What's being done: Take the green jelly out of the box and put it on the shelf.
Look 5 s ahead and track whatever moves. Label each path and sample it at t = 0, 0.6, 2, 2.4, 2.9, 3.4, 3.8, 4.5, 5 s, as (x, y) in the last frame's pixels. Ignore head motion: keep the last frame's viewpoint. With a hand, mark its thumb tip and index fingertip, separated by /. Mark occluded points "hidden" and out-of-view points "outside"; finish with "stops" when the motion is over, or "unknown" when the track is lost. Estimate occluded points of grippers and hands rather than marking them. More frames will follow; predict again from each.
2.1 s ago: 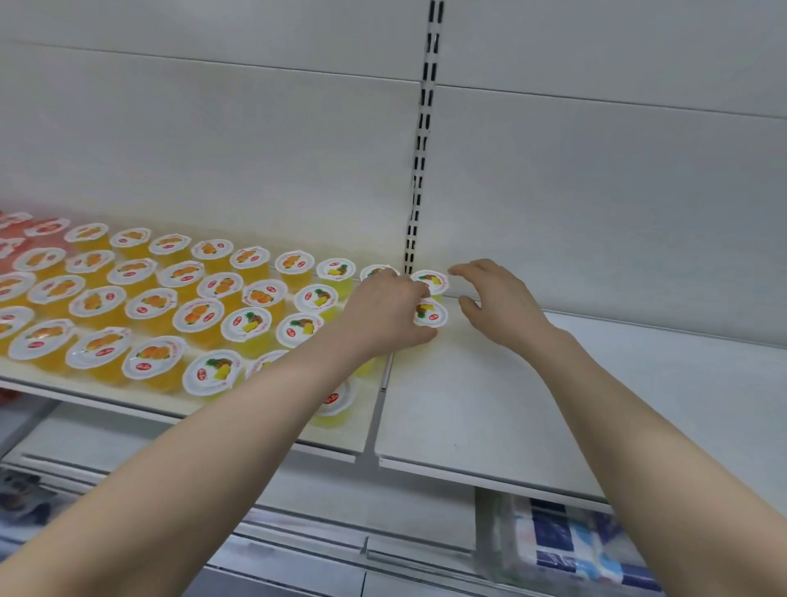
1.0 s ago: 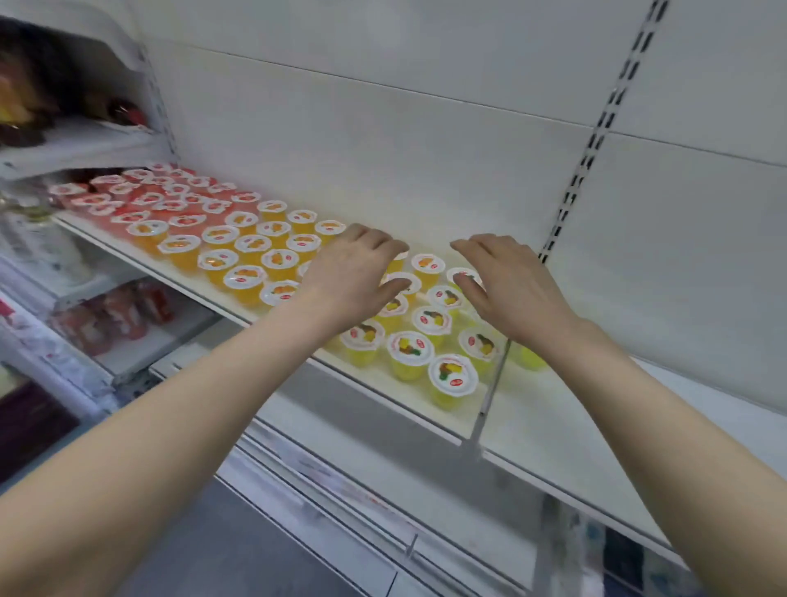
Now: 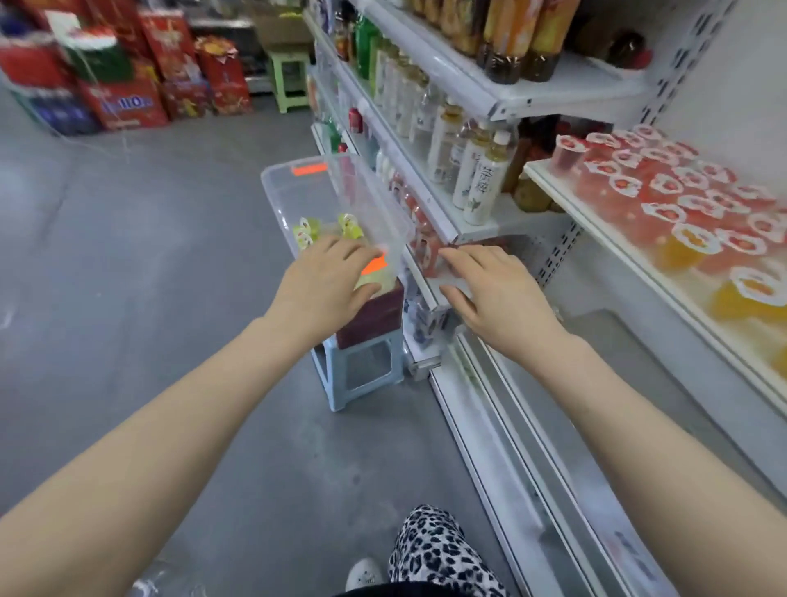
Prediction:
green jelly cup: hidden hidden (344, 235) (347, 235) (349, 212) (380, 206) (484, 230) outside hidden
green jelly cup: hidden hidden hidden hidden (321, 209) (327, 202) (416, 222) outside outside
left hand: (372, 287)/(370, 254) (294, 222)/(290, 208) (309, 225)/(312, 218) (318, 239)/(319, 236) (324, 214)/(315, 200) (334, 216)/(329, 192) (424, 241)/(424, 209) outside outside
right hand: (449, 287)/(449, 257) (353, 228)/(347, 214) (348, 237)/(344, 227) (348, 237)/(346, 221) (348, 221)/(345, 203) (370, 218)/(382, 197) (463, 238)/(489, 217) outside unknown

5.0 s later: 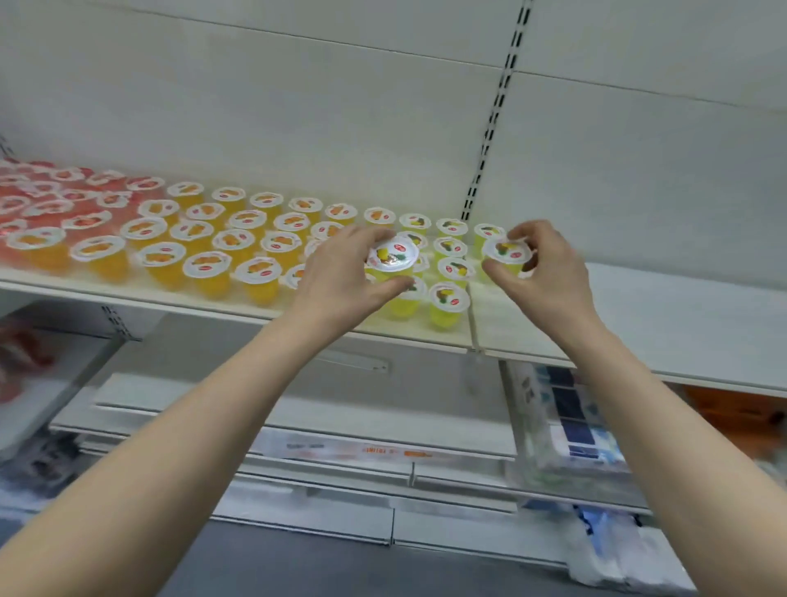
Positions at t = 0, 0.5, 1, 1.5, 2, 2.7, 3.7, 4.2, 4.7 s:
green jelly cup: (507, 255) (504, 286) (516, 287) (500, 281) stops
green jelly cup: (392, 257) (425, 251) (496, 281) (511, 312) stops
left hand: (412, 282)/(394, 236) (440, 269)/(427, 226) (512, 303)/(493, 258) (524, 333)/(496, 294) (513, 295)/(480, 263) (198, 290)/(176, 260) outside outside outside
right hand: (488, 264)/(510, 241) (494, 294)/(506, 280) (504, 297)/(503, 276) (547, 270)/(535, 259) (522, 249)/(514, 231) (267, 279)/(267, 252) outside outside outside

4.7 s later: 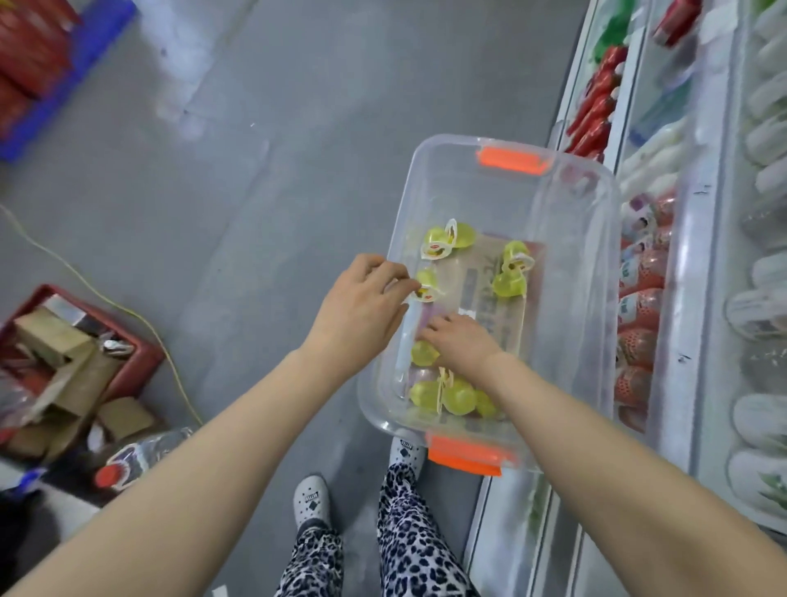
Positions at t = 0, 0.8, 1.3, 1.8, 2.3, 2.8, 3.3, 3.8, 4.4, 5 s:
green jelly cup: (507, 286) (505, 287) (534, 290) (590, 477) outside hidden hidden hidden hidden hidden
green jelly cup: (425, 287) (453, 294) (472, 299) (460, 432) outside hidden hidden hidden hidden hidden
left hand: (400, 300)/(408, 284) (439, 303)/(445, 295) (464, 317)/(472, 281) (450, 450)/(480, 393) outside unknown
right hand: (432, 353)/(420, 332) (501, 292)/(523, 274) (516, 293)/(545, 267) (547, 494)/(613, 470) unknown

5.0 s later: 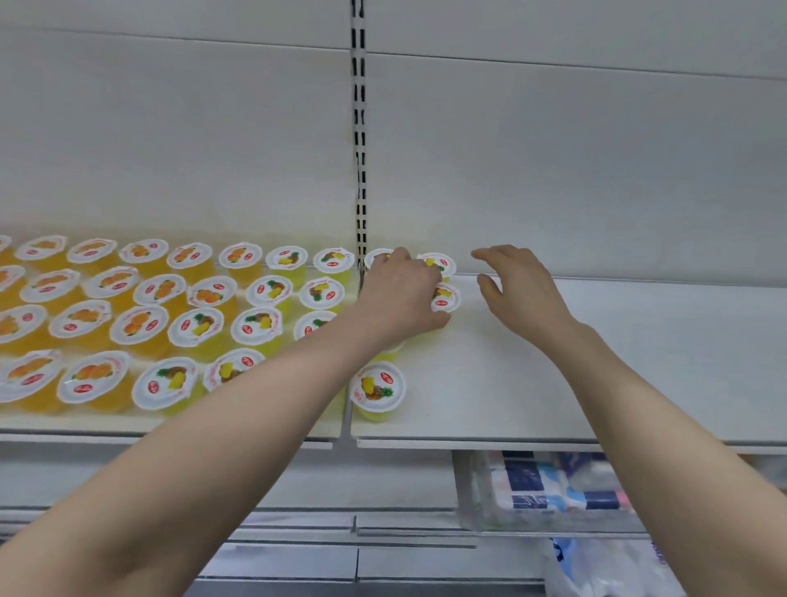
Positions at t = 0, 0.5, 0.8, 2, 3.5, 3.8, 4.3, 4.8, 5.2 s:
left hand: (445, 311)/(430, 290) (404, 285)/(395, 244) (260, 292)/(258, 249) outside outside outside outside outside outside
right hand: (486, 279)/(478, 256) (452, 264)/(447, 238) (329, 264)/(326, 232) outside outside outside outside outside outside

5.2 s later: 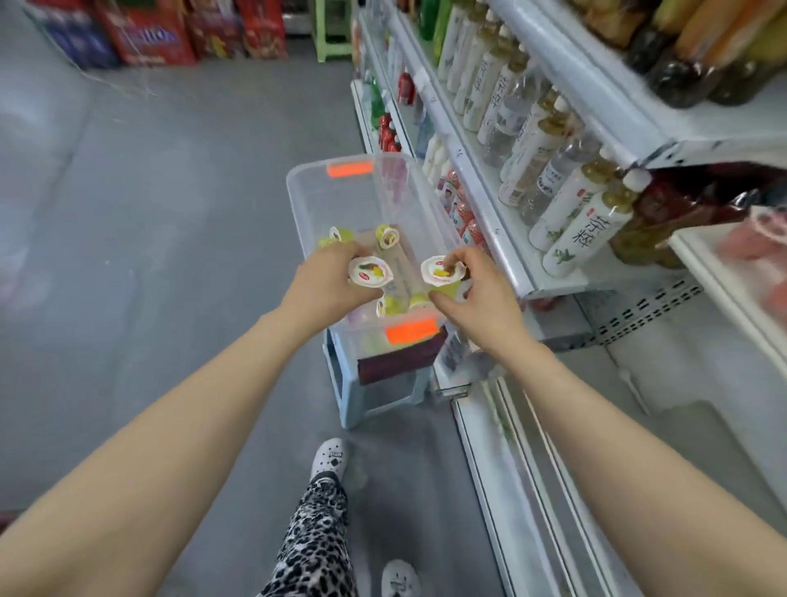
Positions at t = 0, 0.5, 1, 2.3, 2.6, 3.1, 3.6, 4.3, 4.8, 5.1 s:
green jelly cup: (443, 275) (639, 474) hidden hidden hidden hidden hidden hidden hidden hidden
green jelly cup: (369, 273) (510, 476) outside hidden hidden hidden hidden hidden hidden hidden
left hand: (381, 291)/(372, 263) (535, 521)/(514, 459) outside unknown
right hand: (434, 295)/(446, 273) (598, 489)/(641, 466) unknown

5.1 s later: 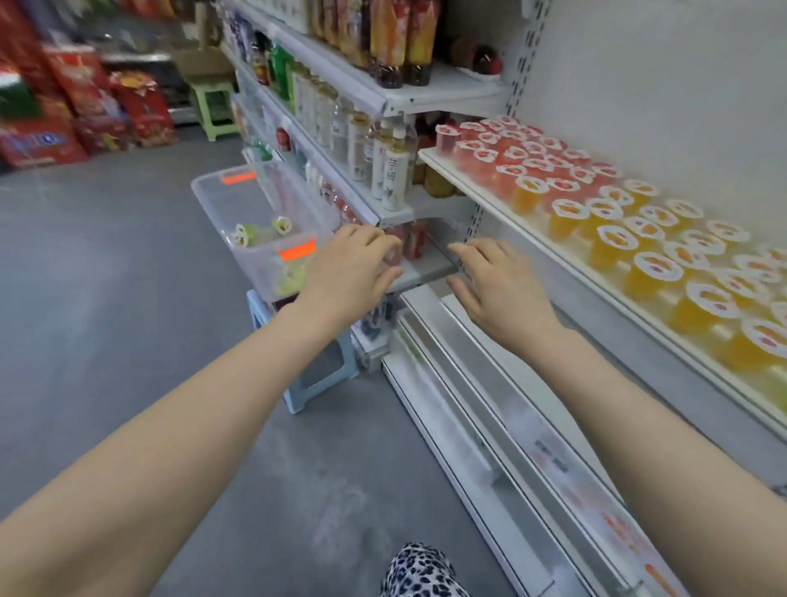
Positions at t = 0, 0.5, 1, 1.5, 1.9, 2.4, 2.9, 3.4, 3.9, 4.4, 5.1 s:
green jelly cup: (282, 225) (282, 225) (282, 225) (280, 220) (287, 241) (285, 230) (276, 211) (298, 198) (435, 262) (653, 347) outside
green jelly cup: hidden hidden (289, 267) (289, 267) (289, 267) (286, 267) (289, 218) (318, 197) (471, 281) (753, 423) outside
left hand: (395, 272)/(390, 247) (265, 231)/(259, 217) (237, 216)/(235, 208) (266, 218)/(276, 209) (271, 228)/(280, 223) (274, 222)/(275, 212) (267, 205)/(269, 191) (286, 195)/(291, 177) (417, 270)/(427, 243) (633, 362)/(660, 318) outside
right hand: (454, 277)/(457, 253) (325, 220)/(327, 212) (288, 225)/(288, 218) (288, 244)/(294, 237) (296, 252)/(293, 242) (285, 263)/(282, 256) (277, 217)/(290, 208) (304, 198)/(319, 188) (446, 280)/(476, 269) (703, 403)/(772, 407) outside

